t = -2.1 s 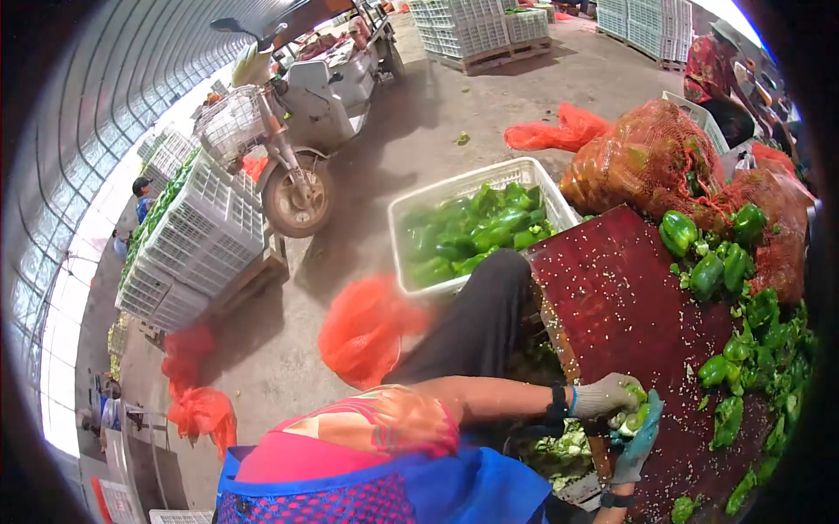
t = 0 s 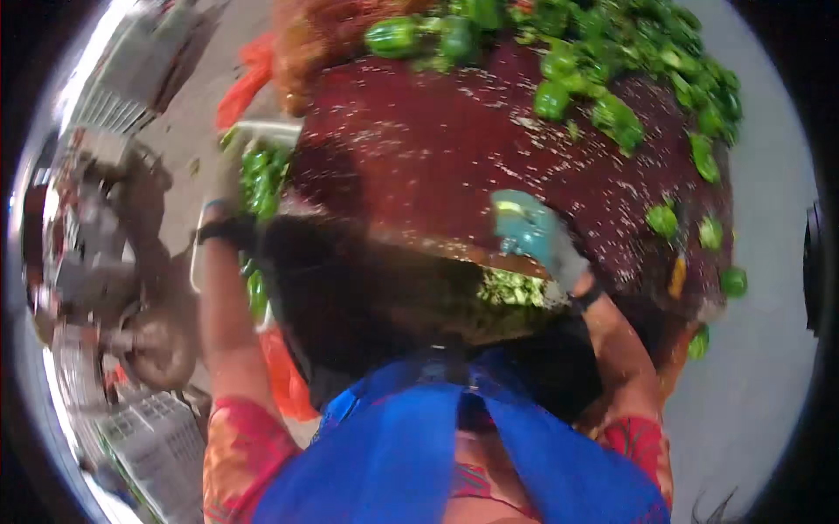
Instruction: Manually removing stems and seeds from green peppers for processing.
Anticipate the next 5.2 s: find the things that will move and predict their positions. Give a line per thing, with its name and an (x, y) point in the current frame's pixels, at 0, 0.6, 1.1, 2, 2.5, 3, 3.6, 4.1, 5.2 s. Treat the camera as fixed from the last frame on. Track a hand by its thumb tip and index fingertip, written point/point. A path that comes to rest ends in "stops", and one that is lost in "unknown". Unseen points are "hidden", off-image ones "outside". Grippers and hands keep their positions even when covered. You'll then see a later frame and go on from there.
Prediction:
small broken green pepper: (662, 220) (669, 229) (613, 143) (556, 180) (540, 168) (554, 178) (535, 185) (522, 183) (526, 181)
left hand: (246, 139)/(236, 142) (659, 232)/(668, 218) (627, 164)/(623, 141) (554, 185)/(553, 162) (543, 169)/(537, 155) (508, 156)/(522, 148) (535, 187)/(533, 178) (531, 172)/(527, 160) (526, 188)/(533, 174)
right hand: (506, 223)/(498, 196) (474, 257)/(474, 244) (595, 232)/(587, 221) (588, 173)/(568, 163) (544, 187)/(546, 164) (575, 159)/(533, 161) (558, 161)/(522, 182) (537, 180)/(519, 176) (560, 174)/(532, 165)

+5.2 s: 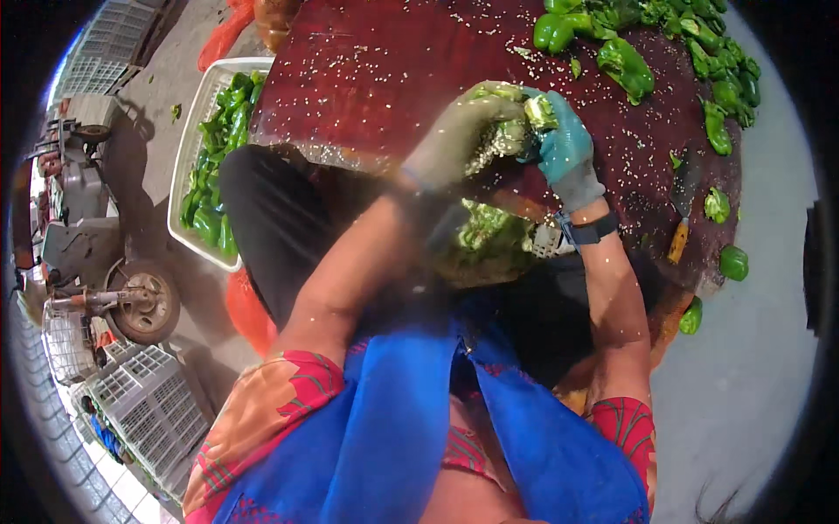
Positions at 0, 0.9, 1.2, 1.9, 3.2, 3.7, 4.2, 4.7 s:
small broken green pepper: (516, 107) (368, 22) hidden hidden hidden hidden hidden hidden
large green pepper: (570, 3) (570, 3) (570, 3) (570, 3) outside (555, 55) (531, 50) (461, 15)
left hand: (514, 113)/(524, 99) (383, 27)/(384, 17) (229, 84)/(209, 72) outside outside (541, 78)/(529, 37) (510, 96)/(511, 69) (424, 20)/(428, 9)
right hand: (557, 103)/(524, 91) (625, 107)/(607, 94) (584, 109)/(583, 93) (464, 202)/(446, 191) (629, 91)/(605, 80) (583, 85)/(558, 76) (566, 100)/(558, 76) (611, 89)/(594, 73)

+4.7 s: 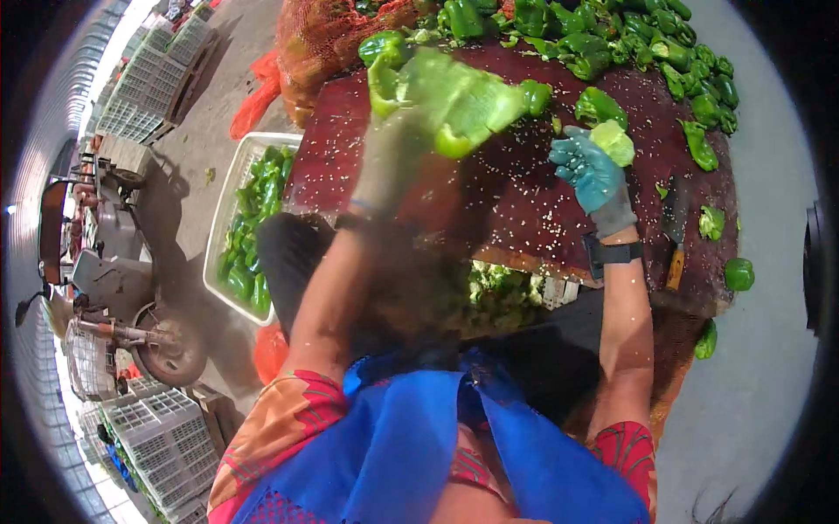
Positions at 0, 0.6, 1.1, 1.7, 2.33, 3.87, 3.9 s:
large green pepper: (448, 100) (441, 111) (467, 115) (458, 160) (424, 183) (458, 221) (462, 222)
left hand: (419, 109)/(423, 97) (440, 111)/(425, 89) (431, 106)/(437, 91) (418, 159)/(426, 148) (407, 170)/(422, 146) (426, 196)/(430, 147) (433, 194)/(431, 145)
right hand: (581, 141)/(567, 130) (560, 142)/(554, 130) (563, 141)/(562, 121) (536, 121)/(499, 88) (232, 113)/(236, 76) (489, 202)/(481, 187) (490, 201)/(482, 187)

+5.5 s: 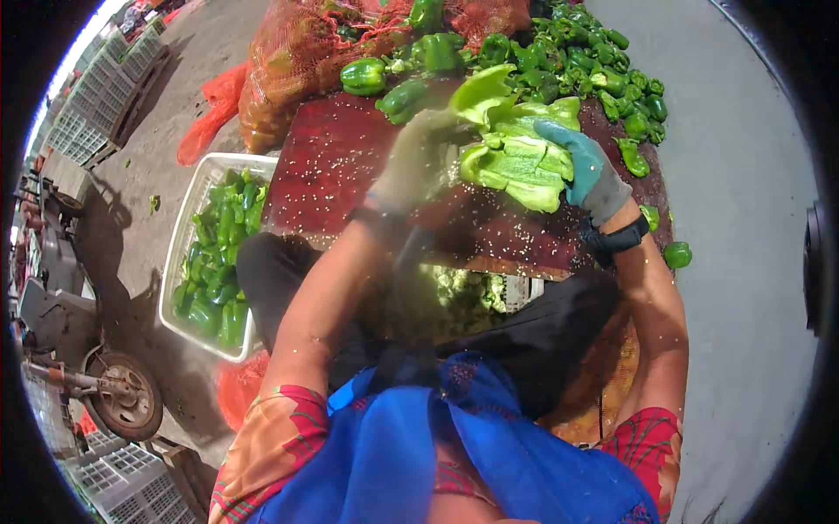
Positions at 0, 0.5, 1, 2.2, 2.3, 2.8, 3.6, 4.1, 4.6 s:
large green pepper: (516, 144) (570, 40) (497, 98) (461, 270) (467, 274) (398, 158) hidden hidden hidden
left hand: (450, 113)/(477, 111) outside (446, 83)/(454, 66) (394, 291)/(419, 274) (408, 303)/(432, 283) (180, 271)/(178, 262) (151, 339)/(138, 337) (185, 282)/(169, 269) (160, 252)/(159, 246)
right hand: (543, 165)/(532, 127) (599, 44)/(600, 0) (535, 94)/(519, 71) (480, 246)/(458, 250) (489, 254)/(472, 259) (432, 168)/(414, 130) (344, 133)/(333, 132) (530, 234)/(522, 214) (494, 227)/(476, 217)

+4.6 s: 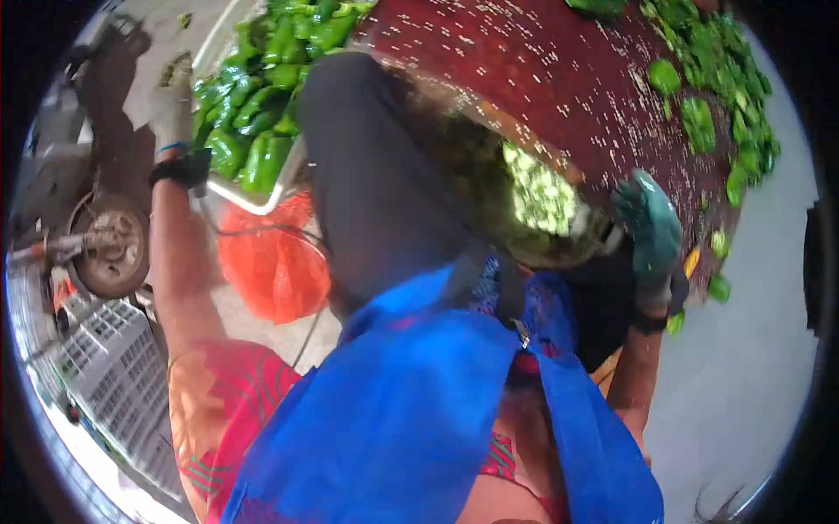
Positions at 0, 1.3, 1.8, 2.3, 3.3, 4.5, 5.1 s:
crushed green pepper: (697, 124) (697, 124) (697, 124) (697, 124) (697, 124) (660, 150) (642, 125)
left hand: (180, 68)/(181, 61) (672, 268)/(746, 251) (515, 149)/(559, 96) (684, 282)/(741, 247) (684, 151)/(700, 137) (676, 143)/(680, 125) (641, 165)/(641, 158)
right hand: (656, 201)/(635, 172) (693, 209)/(670, 186) (706, 219)/(703, 188) (710, 223)/(708, 195) (742, 224)/(737, 201) (666, 154)/(657, 131) (659, 154)/(645, 138)

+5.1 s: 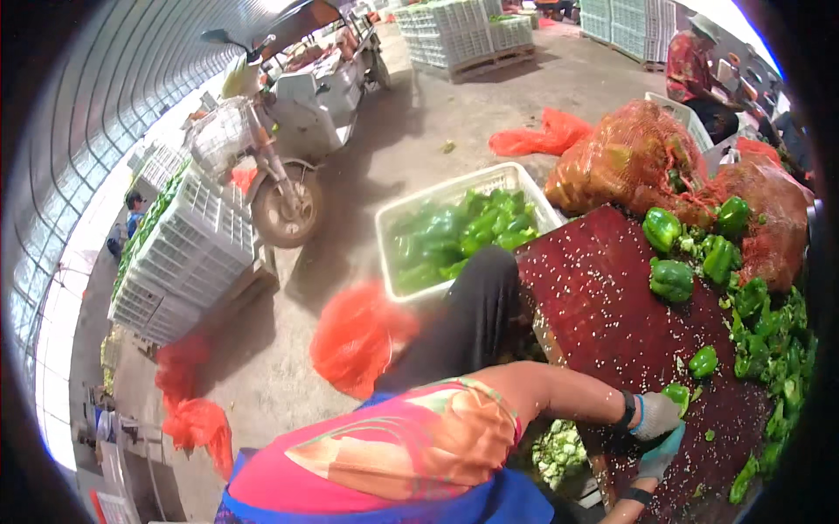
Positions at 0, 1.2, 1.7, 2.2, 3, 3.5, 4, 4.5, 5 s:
crushed green pepper: (675, 398) (632, 436) (633, 427) (629, 426) (648, 433) (646, 433) (637, 437) (639, 435) (677, 410)
left hand: (655, 430)/(659, 425) (625, 442)/(637, 434) (632, 430)/(639, 421) (634, 420)/(636, 425) (647, 442)/(652, 429) (639, 446)/(648, 429) (640, 434)/(637, 439) (629, 425)/(634, 433) (640, 448)/(652, 443)
right hand: (677, 425)/(673, 412) (674, 408)/(672, 403) (667, 405)/(669, 400) (667, 407)/(673, 401) (660, 426)/(673, 413) (679, 412)/(656, 414) (679, 403)/(655, 410) (663, 425)/(660, 414) (647, 435)/(663, 423)

